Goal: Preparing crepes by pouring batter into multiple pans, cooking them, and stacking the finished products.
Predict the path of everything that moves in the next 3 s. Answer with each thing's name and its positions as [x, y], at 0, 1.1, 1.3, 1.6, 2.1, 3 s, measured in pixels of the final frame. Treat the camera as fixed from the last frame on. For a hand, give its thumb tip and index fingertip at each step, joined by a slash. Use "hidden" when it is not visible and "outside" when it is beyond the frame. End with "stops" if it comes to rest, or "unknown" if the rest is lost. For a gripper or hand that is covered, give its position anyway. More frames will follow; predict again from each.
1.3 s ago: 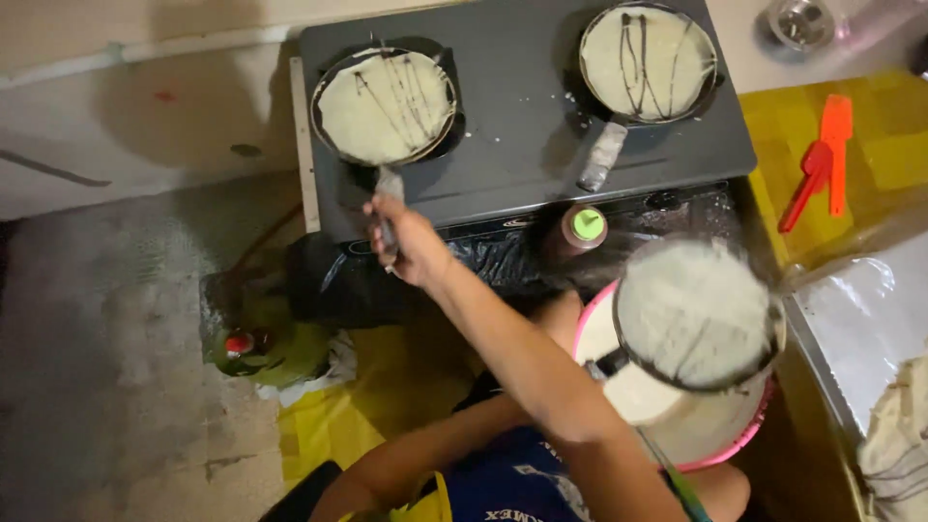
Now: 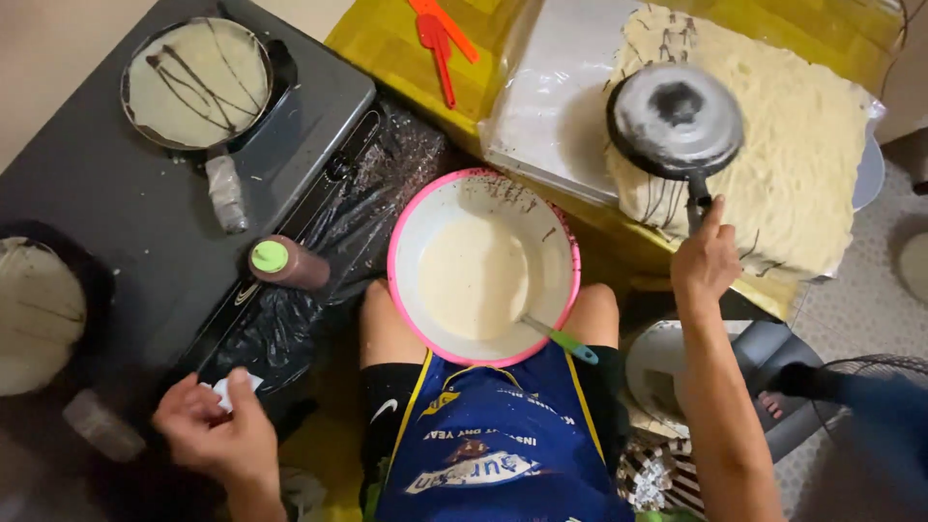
black frying pan with silver underside: [676, 120] [370, 138] [214, 220] [112, 300] [448, 253] [335, 225]
chocolate squeeze bottle with green cap: [289, 262] [289, 262] [287, 261] [286, 258] [518, 311] [480, 194]
small white cloth: [235, 389] [219, 399] stops
left hand: [229, 375]/[187, 387] [444, 315]/[420, 281] [341, 353]/[333, 350] [238, 422]/[254, 428] [427, 369]/[426, 388] [353, 364]/[360, 382]
right hand: [703, 237]/[721, 201] [459, 278]/[438, 305] [366, 292]/[380, 312] [273, 290]/[292, 239] [493, 332]/[513, 273] [457, 210]/[487, 177]

